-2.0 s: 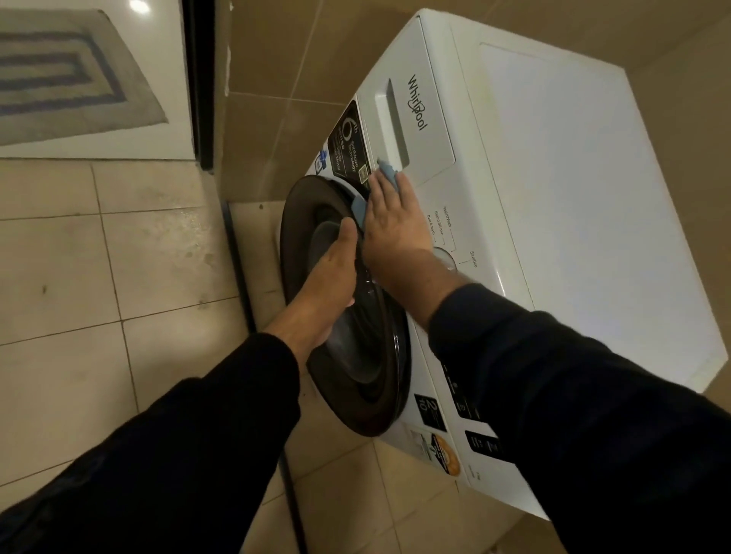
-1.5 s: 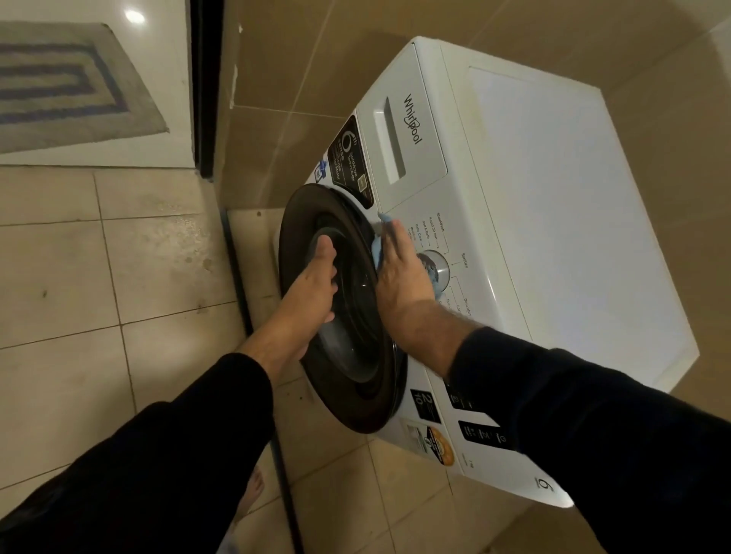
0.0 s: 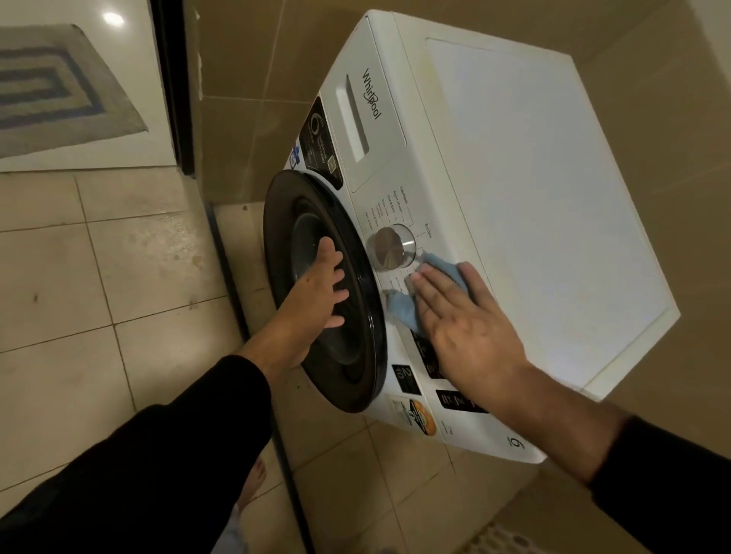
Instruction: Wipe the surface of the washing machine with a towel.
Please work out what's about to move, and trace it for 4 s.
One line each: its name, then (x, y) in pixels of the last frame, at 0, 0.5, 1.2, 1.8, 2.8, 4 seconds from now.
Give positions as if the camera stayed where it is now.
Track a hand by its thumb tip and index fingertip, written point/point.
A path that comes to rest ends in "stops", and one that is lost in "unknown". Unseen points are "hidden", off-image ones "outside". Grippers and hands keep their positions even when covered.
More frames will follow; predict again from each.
blue cloth towel: (425, 291) (437, 276) (410, 295) (468, 234) (498, 304) (505, 409)
left hand: (331, 236)/(341, 249) (337, 232)/(347, 246) (329, 228)/(335, 242) (413, 205)/(413, 205) (465, 308)/(436, 289) (443, 369)/(440, 359)
right hand: (436, 325)/(419, 283) (445, 308)/(440, 246) (424, 318)/(410, 288) (441, 249)/(453, 204) (477, 298)/(500, 265) (483, 427)/(487, 399)

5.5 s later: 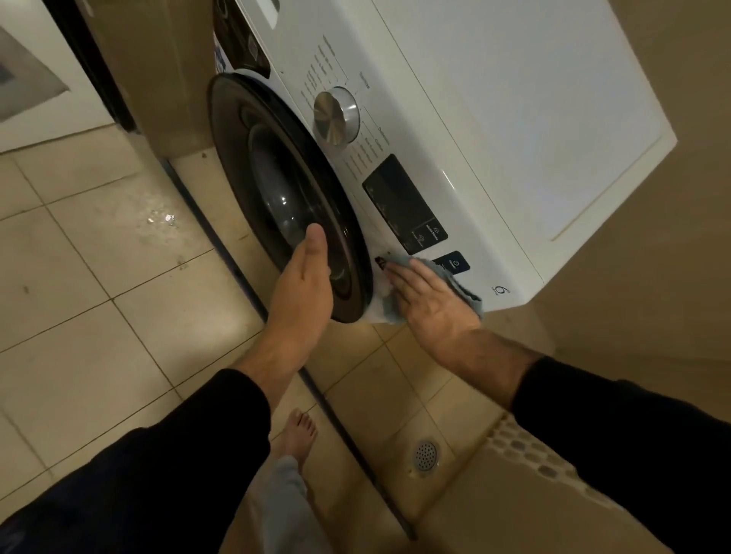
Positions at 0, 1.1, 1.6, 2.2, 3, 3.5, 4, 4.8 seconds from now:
blue cloth towel: (428, 288) (391, 186) (459, 226) (511, 202) (534, 242) (555, 228) (567, 201) (606, 158)
left hand: (318, 224)/(324, 222) (256, 174)/(279, 182) (412, 133)/(407, 153) (679, 121)/(594, 155) (639, 172)/(573, 172) (633, 155)/(567, 144) (631, 177)/(581, 152) (649, 176)/(591, 144)
right hand: (423, 305)/(388, 273) (364, 206)/(343, 170) (444, 261)/(426, 201) (510, 186)/(498, 155) (521, 252)/(509, 201) (544, 242)/(523, 192) (554, 213)/(529, 167) (598, 161)/(603, 114)

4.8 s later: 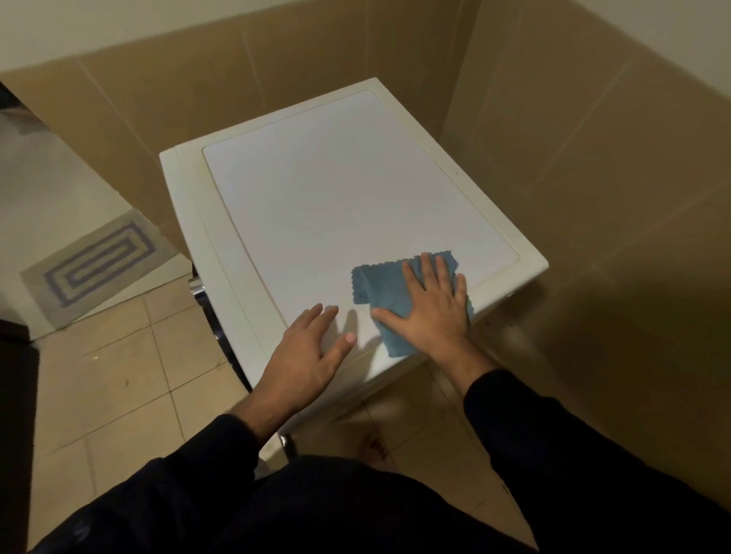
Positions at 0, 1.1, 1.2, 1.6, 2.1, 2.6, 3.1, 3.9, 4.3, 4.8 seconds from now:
blue cloth towel: (405, 297) (442, 279) (438, 277) (446, 282) (471, 268) (493, 257) (508, 244) (454, 252) (450, 239) (450, 230)
left hand: (352, 330)/(336, 301) (422, 324)/(405, 290) (431, 319)/(414, 286) (440, 318)/(423, 286) (466, 313)/(452, 278) (478, 296)/(460, 259) (478, 296)/(458, 259) (438, 299)/(417, 261) (380, 290)/(364, 258) (367, 269)/(352, 241)
right hand: (375, 306)/(410, 259) (431, 281)/(447, 249) (420, 276)/(441, 244) (438, 286)/(449, 253) (466, 271)/(476, 239) (489, 255)/(509, 227) (503, 241)/(540, 237) (419, 249)/(441, 217) (415, 230)/(451, 211) (417, 228)/(455, 213)

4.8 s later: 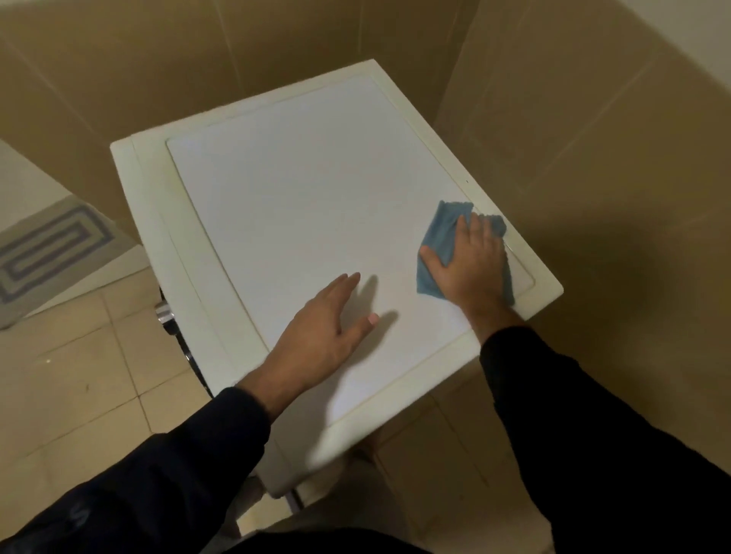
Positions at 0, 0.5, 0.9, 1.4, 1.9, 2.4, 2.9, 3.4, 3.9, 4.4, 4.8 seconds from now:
blue cloth towel: (460, 249) (483, 247) (465, 199) (448, 191) (451, 197) (436, 200) (434, 209) (420, 227) (404, 259) (369, 281) (348, 248)
left hand: (377, 313)/(357, 272) (414, 285)/(386, 253) (412, 255)/(388, 227) (431, 235)/(404, 209) (415, 244)/(386, 219) (397, 256)/(370, 227) (388, 268)/(365, 240) (377, 266)/(353, 240) (346, 269)/(325, 245) (326, 293)/(306, 266) (281, 301)/(260, 276)
right hand: (425, 248)/(465, 228) (463, 249)/(479, 209) (452, 186)/(472, 162) (435, 181)/(428, 150) (419, 193)/(434, 159) (403, 195)/(417, 167) (398, 205)/(416, 175) (377, 237)/(392, 196) (367, 278)/(371, 231) (325, 300)/(330, 252) (300, 260)/(322, 217)

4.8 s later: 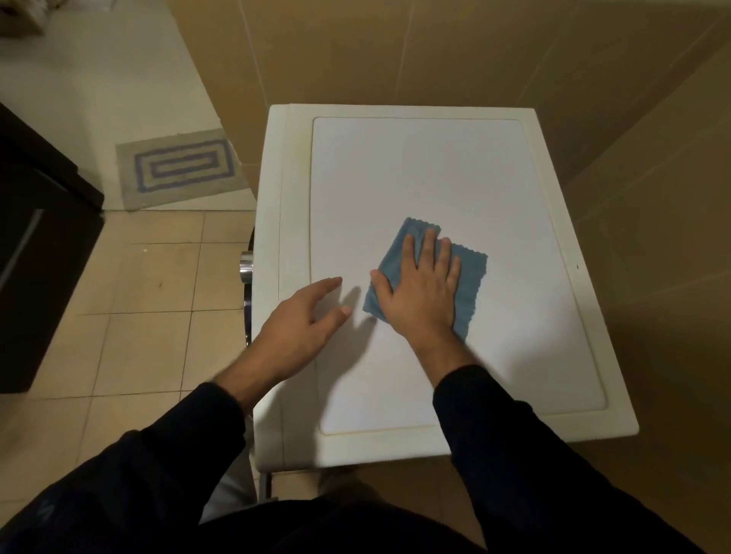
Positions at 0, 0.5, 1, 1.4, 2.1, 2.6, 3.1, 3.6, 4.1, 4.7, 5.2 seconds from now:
blue cloth towel: (426, 280) (430, 289) (393, 312) (353, 278) (351, 283) (341, 218) (355, 260) (349, 207) (354, 201) (358, 209) (386, 203)
left hand: (347, 302)/(338, 271) (319, 296)/(313, 266) (320, 301)/(311, 267) (280, 289)/(284, 270) (279, 258)/(284, 238) (271, 265)/(277, 242) (303, 271)/(315, 255) (286, 213)/(297, 207) (295, 187)/(303, 178) (328, 188)/(333, 174) (369, 206)/(365, 197)
right hand: (377, 270)/(415, 240) (379, 284)/(417, 251) (350, 320)/(361, 280) (312, 280)/(317, 243) (311, 279)/(320, 244) (336, 200)/(340, 187) (316, 272)/(316, 221) (310, 196)/(318, 164) (312, 202)/(327, 163) (311, 224)/(321, 176) (343, 215)/(350, 170)

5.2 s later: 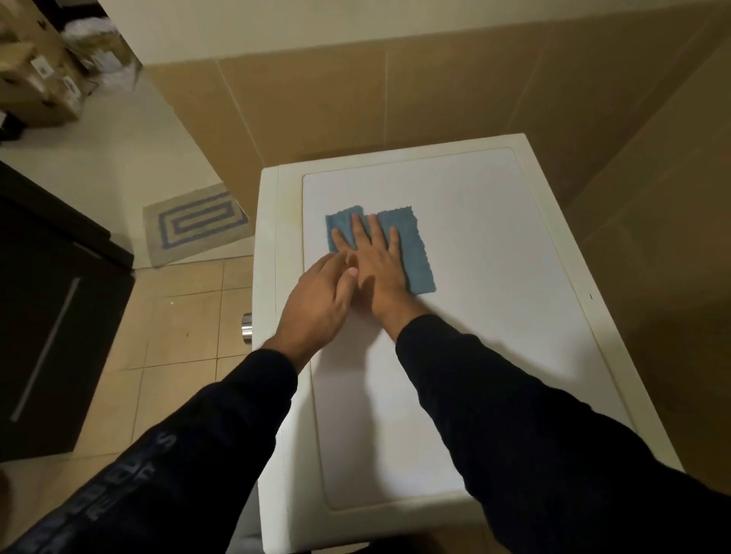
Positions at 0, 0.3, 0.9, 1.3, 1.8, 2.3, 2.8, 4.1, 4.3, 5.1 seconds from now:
blue cloth towel: (379, 251) (417, 261) (446, 253) (471, 275) (488, 281) (517, 277) (537, 261) (535, 203) (523, 175) (501, 160)
left hand: (354, 267)/(352, 255) (352, 273)/(344, 256) (384, 273)/(373, 250) (407, 284)/(399, 249) (427, 281)/(421, 248) (450, 279)/(448, 244) (481, 274)/(480, 238) (484, 188)/(484, 159) (475, 181)/(478, 152) (451, 173)/(451, 146)
right hand: (337, 269)/(339, 224) (378, 264)/(380, 231) (405, 255)/(413, 223) (431, 279)/(435, 246) (447, 284)/(451, 251) (477, 279)/(478, 248) (496, 259)/(504, 226) (509, 190)/(525, 166) (506, 162)/(520, 141) (465, 147)/(477, 124)

